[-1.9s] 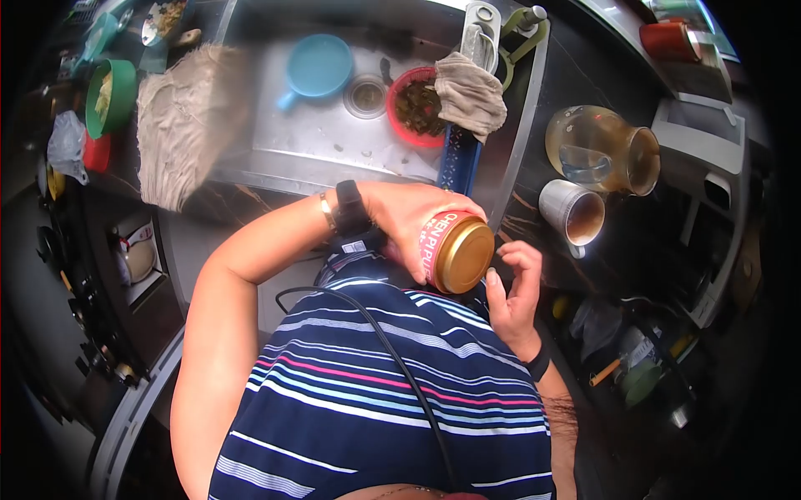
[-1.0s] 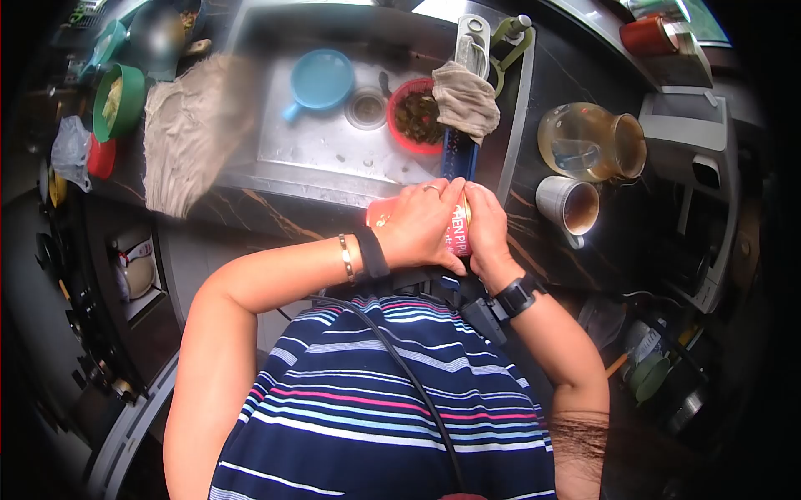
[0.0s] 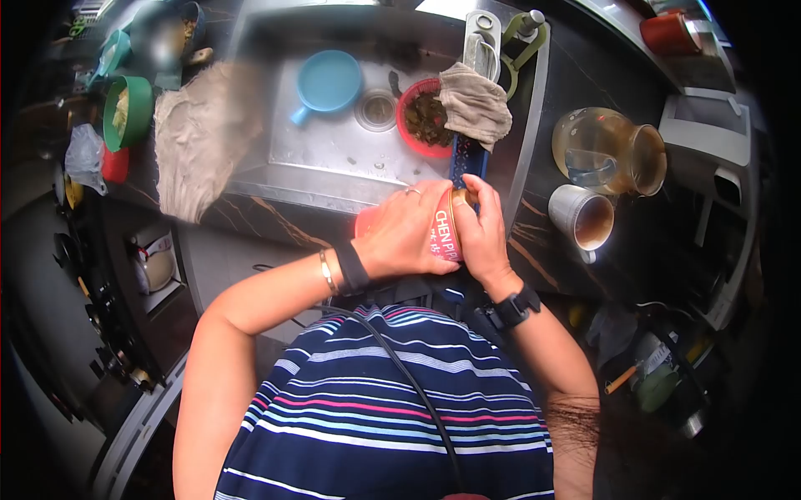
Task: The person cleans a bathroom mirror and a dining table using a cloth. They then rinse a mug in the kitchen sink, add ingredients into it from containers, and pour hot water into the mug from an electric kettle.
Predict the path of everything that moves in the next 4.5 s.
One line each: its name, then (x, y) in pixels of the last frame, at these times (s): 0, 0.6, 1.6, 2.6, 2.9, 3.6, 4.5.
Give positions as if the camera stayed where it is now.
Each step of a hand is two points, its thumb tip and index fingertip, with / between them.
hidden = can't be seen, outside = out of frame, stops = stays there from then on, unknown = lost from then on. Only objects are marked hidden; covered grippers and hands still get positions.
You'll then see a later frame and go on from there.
red tea canister with gold lid: (416, 229) (416, 218) (388, 217) outside (657, 14) (635, 5) (635, 5)
left hand: (450, 261)/(448, 182) (448, 241)/(421, 164) (449, 300)/(373, 185) (429, 309)/(426, 297) (523, 351)/(535, 324) (578, 252)/(582, 211) (596, 237)/(598, 202)
right hand: (455, 200)/(467, 178) (429, 179)/(444, 163) (405, 319)/(452, 170) unknown

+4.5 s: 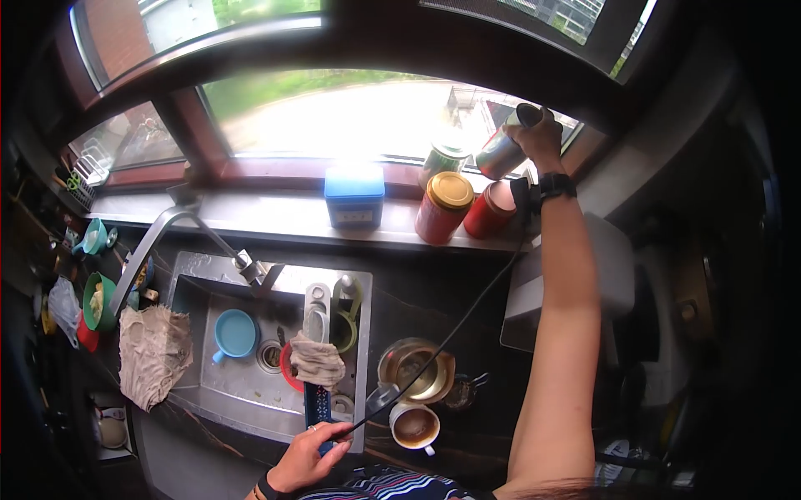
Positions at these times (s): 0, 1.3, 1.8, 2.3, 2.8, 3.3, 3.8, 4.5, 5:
silver tea tin: (504, 147) (258, 461) (280, 480) (289, 475) (290, 485) (322, 464) (318, 417) (342, 408) (343, 406)
silver tin lid: (526, 121) (246, 480) outside (316, 491) (360, 454) (375, 459) stops
white mug: (414, 425) (414, 425) (414, 425) (414, 425) (414, 425) (414, 425) (405, 434) stops
left hand: (347, 445)/(349, 423) outside/(228, 449) outside/(268, 472) outside/(260, 466) (268, 494)/(248, 465) (306, 492)/(303, 468) (333, 457)/(361, 449) (366, 446)/(398, 435) (366, 445)/(397, 431)
right hand: (508, 125)/(542, 102) outside/(232, 476) outside outside/(307, 462) (353, 465)/(358, 437) (411, 466)/(428, 454) (410, 456)/(408, 461) stops

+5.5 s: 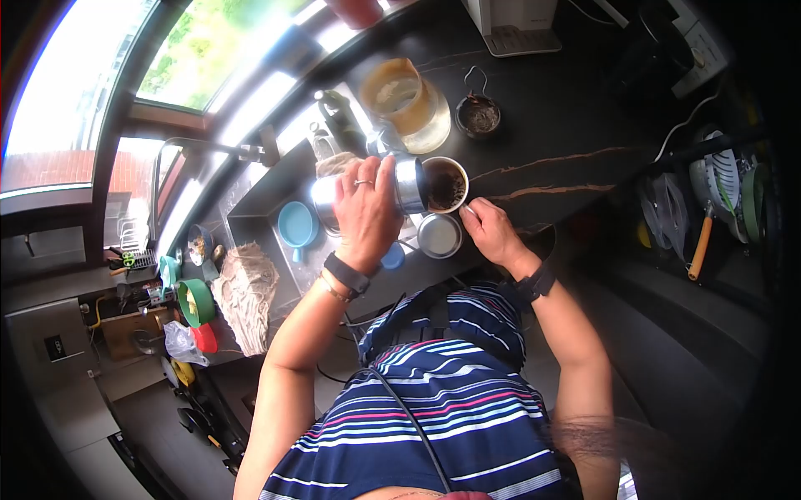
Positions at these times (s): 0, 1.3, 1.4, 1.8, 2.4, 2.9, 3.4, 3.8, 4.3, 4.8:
silver tea tin: (370, 192) (357, 239) (357, 251) (338, 272) (343, 274) (237, 163) (234, 89) (245, 79) (251, 80) (251, 80)
silver tin lid: (439, 236) (433, 233) (434, 233) (343, 254) (318, 277) (217, 155) (221, 82) (228, 72) (237, 74) (237, 74)
black electric kettle: (652, 54) (652, 54) (652, 54) (652, 54) (652, 54) (652, 54) (652, 54) (652, 54) (661, 80) (673, 76)
left hand: (387, 199)/(391, 156) (378, 255)/(339, 211) (375, 267)/(334, 223) (354, 301)/(324, 248) (370, 298)/(336, 243) (267, 172)/(236, 147) (249, 71)/(230, 80) (253, 67)/(232, 83) (230, 117)/(214, 125) (370, 212)/(365, 191)
right hand: (464, 208)/(470, 213) (447, 252)/(415, 225) (448, 252)/(416, 222) (354, 277)/(349, 204) (347, 296)/(308, 236) (405, 133)/(411, 77) (673, 126)/(686, 115) (677, 78)/(672, 82) (674, 54)/(656, 62) (723, 85)/(700, 87)

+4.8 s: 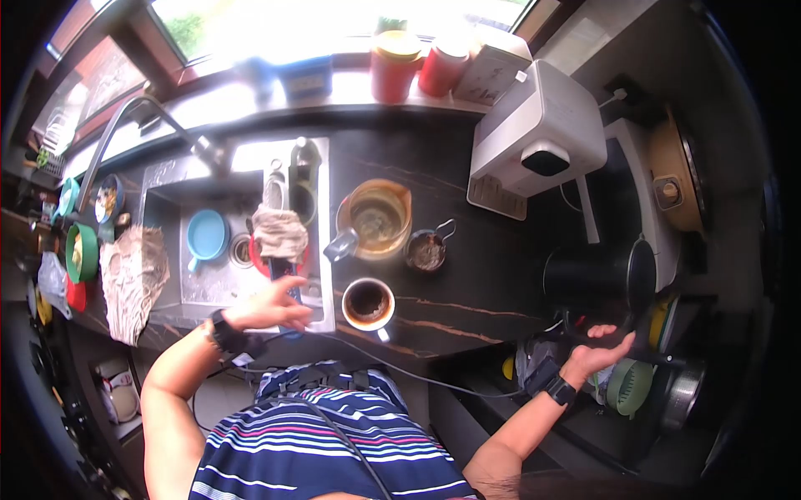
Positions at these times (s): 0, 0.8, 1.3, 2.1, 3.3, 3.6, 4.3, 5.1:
white mug: (368, 304) (393, 281) stops
black electric kettle: (601, 280) (494, 327) (456, 341) (453, 336) (450, 330) (449, 330) (447, 329) (461, 324)
left hand: (304, 306)/(302, 275) (376, 312)/(370, 278) (262, 315)/(266, 295) (245, 330)/(245, 314) (242, 331)/(242, 315) unknown
right hand: (635, 332)/(615, 325) (552, 380)/(529, 376) (511, 376)/(498, 384) (504, 359)/(497, 376) (498, 346)/(497, 366) (497, 346)/(497, 367) (496, 343)/(494, 365) (519, 347)/(502, 360)

